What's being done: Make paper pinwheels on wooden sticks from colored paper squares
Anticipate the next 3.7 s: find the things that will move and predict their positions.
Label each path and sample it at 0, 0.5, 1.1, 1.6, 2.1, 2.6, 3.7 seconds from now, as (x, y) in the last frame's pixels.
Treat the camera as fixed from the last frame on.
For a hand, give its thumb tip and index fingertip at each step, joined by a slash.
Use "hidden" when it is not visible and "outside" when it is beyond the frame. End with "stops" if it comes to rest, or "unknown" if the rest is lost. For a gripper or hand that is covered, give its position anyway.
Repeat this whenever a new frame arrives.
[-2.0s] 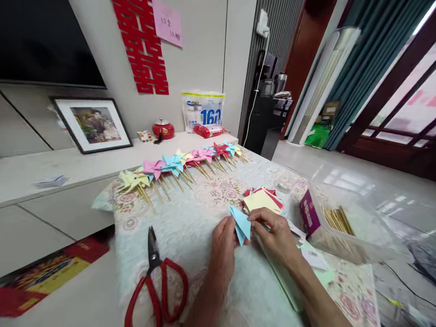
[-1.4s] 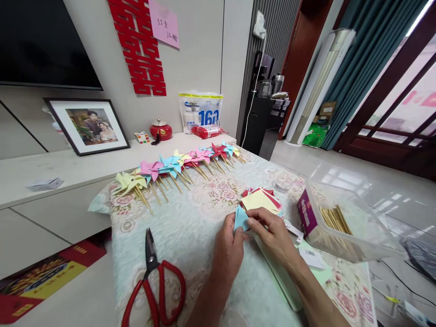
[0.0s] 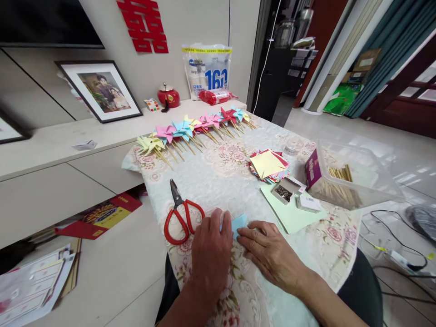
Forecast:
light blue paper square: (238, 223) (236, 225) (234, 227) (231, 227) (229, 228) (225, 226) (197, 273)
left hand: (224, 227)/(228, 213) (232, 255)/(236, 233) (233, 259)/(237, 237) (218, 261)/(225, 244) (216, 258)/(226, 247) (216, 259)/(226, 248) (197, 289)/(200, 269)
right hand: (246, 251)/(235, 241) (247, 248)/(236, 239) (248, 247)/(239, 238) (238, 245)/(240, 245) (240, 242)/(237, 239) (233, 242)/(233, 240) (197, 228)/(185, 229)

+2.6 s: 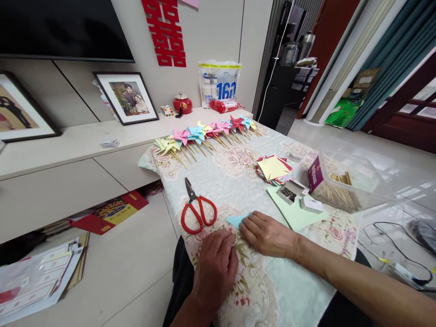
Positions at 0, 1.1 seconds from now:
light blue paper square: (236, 220) (218, 250)
left hand: (229, 247)/(238, 237) (220, 260)/(219, 249)
right hand: (244, 233)/(243, 233) (213, 218)/(203, 218)

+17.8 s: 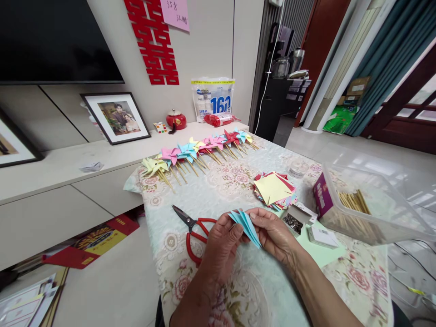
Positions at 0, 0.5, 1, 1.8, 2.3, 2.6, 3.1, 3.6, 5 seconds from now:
light blue paper square: (246, 225) (241, 228) (232, 225) (247, 235) (252, 236) (252, 236) (252, 241) (255, 220) (241, 226)
left hand: (245, 223)/(243, 215) (247, 226)/(239, 212) (236, 218)/(229, 215) (243, 224)/(239, 227) (250, 230)/(243, 235) (249, 231)/(243, 237) (249, 229)/(243, 237) (248, 241)/(245, 213) (237, 219)/(240, 219)
right hand: (249, 214)/(247, 217) (247, 217)/(244, 217) (242, 233)/(235, 208) (247, 228)/(241, 214) (259, 214)/(247, 212) (256, 216)/(246, 212) (252, 236)/(246, 201) (255, 217)/(257, 194) (249, 224)/(248, 200)

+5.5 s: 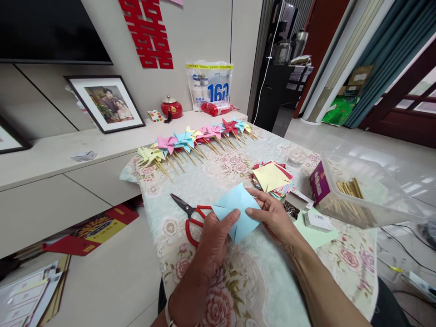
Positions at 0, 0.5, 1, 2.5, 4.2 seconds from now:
light blue paper square: (238, 210) (236, 210) (235, 204) (226, 201) (232, 202)
left hand: (242, 209)/(241, 204) (243, 210)/(240, 201) (237, 207)/(236, 208) (232, 202)/(228, 202) unknown
right hand: (246, 211)/(244, 191) (245, 209)/(245, 191) (257, 206)/(258, 194) (239, 217)/(229, 215) (238, 216)/(243, 221)

